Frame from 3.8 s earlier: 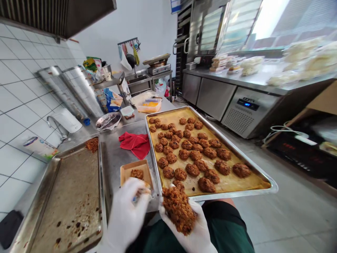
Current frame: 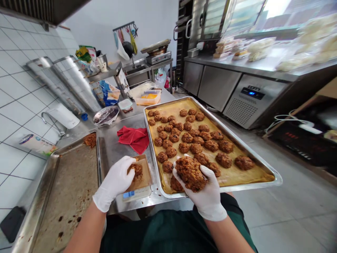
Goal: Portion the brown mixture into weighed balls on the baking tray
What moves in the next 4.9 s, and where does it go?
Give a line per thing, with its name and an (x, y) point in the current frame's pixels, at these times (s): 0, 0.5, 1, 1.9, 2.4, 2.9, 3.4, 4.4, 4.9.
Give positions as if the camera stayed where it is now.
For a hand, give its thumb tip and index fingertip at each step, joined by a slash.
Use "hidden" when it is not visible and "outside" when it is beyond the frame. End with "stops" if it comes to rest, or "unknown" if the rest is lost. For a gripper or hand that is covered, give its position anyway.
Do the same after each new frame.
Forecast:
large lump of brown mixture: (191, 174) (191, 173) (191, 173) (192, 174) (192, 174) (190, 174) (193, 175) (190, 191) (175, 211)
brown mixture ball: (136, 170) (133, 165) (132, 169) (131, 177) (135, 178) (132, 175) (142, 170) (185, 102) (185, 102)
left hand: (132, 170)/(139, 163) (138, 164)/(141, 161) unknown
right hand: (200, 166)/(191, 156) (200, 165)/(191, 155) (200, 165)/(190, 155) (201, 166)/(191, 155) (200, 166)/(191, 155) (199, 165)/(193, 156) (202, 165)/(193, 156) (197, 170)/(188, 161) (173, 182)/(165, 182)

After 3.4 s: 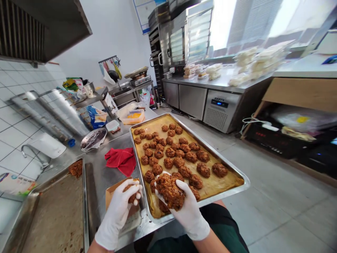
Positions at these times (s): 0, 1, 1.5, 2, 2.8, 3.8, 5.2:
large lump of brown mixture: (170, 191) (166, 210) (153, 235) (153, 219) (158, 222) (155, 196) (156, 195)
brown mixture ball: (131, 194) (165, 119) stops
left hand: (140, 185)/(139, 186) (158, 200)/(159, 188) (146, 211)/(147, 220) (139, 210)/(141, 199) (122, 194)/(123, 190) (142, 202)/(145, 188) (115, 199)/(119, 199)
right hand: (176, 180)/(168, 172) (171, 186)/(165, 178) (150, 203)/(144, 205) (145, 220)/(145, 201) (161, 212)/(153, 200) (156, 184)/(148, 176) (158, 184)/(150, 176)

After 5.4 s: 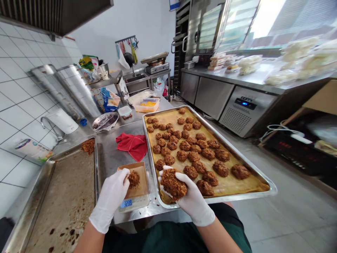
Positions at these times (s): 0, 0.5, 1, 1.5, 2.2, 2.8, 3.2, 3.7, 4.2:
large lump of brown mixture: (173, 184) (175, 185) (172, 184) (173, 183) (174, 184) (177, 185) (179, 187) (180, 187) (182, 181)
brown mixture ball: (133, 179) (133, 179) (133, 179) (130, 174) (123, 186) (127, 187) (128, 189) (141, 148) (181, 121)
left hand: (125, 179)/(129, 176) (167, 181)/(172, 178) (131, 175)/(135, 169) (129, 170)/(132, 169) (131, 180)/(131, 173) (134, 183)/(132, 174) (145, 183)/(140, 176) (155, 134)/(153, 142) (154, 179)/(151, 174)
right hand: (176, 174)/(167, 165) (175, 173)/(168, 167) (175, 173)/(166, 166) (175, 172)/(166, 165) (176, 173)/(167, 165) (180, 175)/(170, 169) (182, 177)/(172, 170) (183, 176)/(173, 171) (189, 170)/(179, 164)

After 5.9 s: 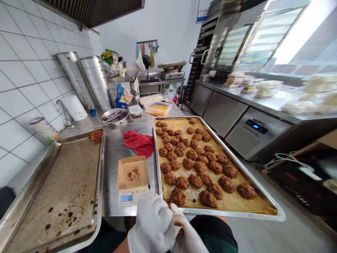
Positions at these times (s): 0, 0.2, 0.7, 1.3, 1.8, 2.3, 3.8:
large lump of brown mixture: (170, 208) (175, 214) (175, 230) (182, 217) (182, 213) (188, 209) (193, 194)
brown mixture ball: hidden (157, 207) (157, 211) (137, 173) (136, 165) stops
left hand: (175, 215)/(173, 216) (161, 206)/(162, 187) (165, 203)/(165, 211) (143, 173)/(143, 173) (163, 199)/(165, 187) (174, 207)/(181, 199) (136, 168)/(136, 162)
right hand: (171, 206)/(166, 205) (171, 203)/(169, 194) (174, 205)/(168, 200) (183, 203)/(182, 197) (186, 200)/(181, 189) (187, 203)/(182, 187) (191, 186)/(190, 181)

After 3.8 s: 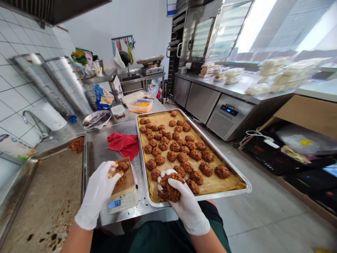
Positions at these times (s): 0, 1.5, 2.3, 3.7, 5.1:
large lump of brown mixture: (172, 187) (165, 187) (168, 185) stops
brown mixture ball: (123, 167) (123, 167) (123, 167) (124, 163) (116, 179)
left hand: (118, 172)/(117, 166) (154, 186)/(159, 183) (118, 166)/(118, 163) (120, 166)/(125, 159) (117, 162)/(117, 171)
right hand: (169, 180)/(168, 175) (161, 182)/(158, 172) (164, 179)/(161, 171) (166, 172)/(160, 168) (168, 170)/(162, 169)

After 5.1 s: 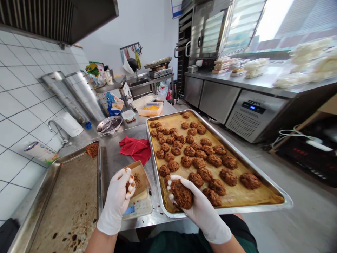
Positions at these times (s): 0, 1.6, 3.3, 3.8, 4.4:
large lump of brown mixture: (181, 194) (190, 198) hidden (165, 226) (174, 228)
brown mixture ball: (129, 185) (177, 130) stops
brown mixture ball: hidden hidden hidden (157, 228) (131, 181)
left hand: (129, 168)/(129, 177) (177, 139)/(173, 136) (167, 230)/(169, 224) (160, 218)/(162, 220) (135, 181)/(136, 179)
right hand: (183, 179)/(176, 176) (193, 182)/(184, 179) (169, 216)/(160, 210) (169, 211)/(162, 207) (171, 209)/(170, 208)

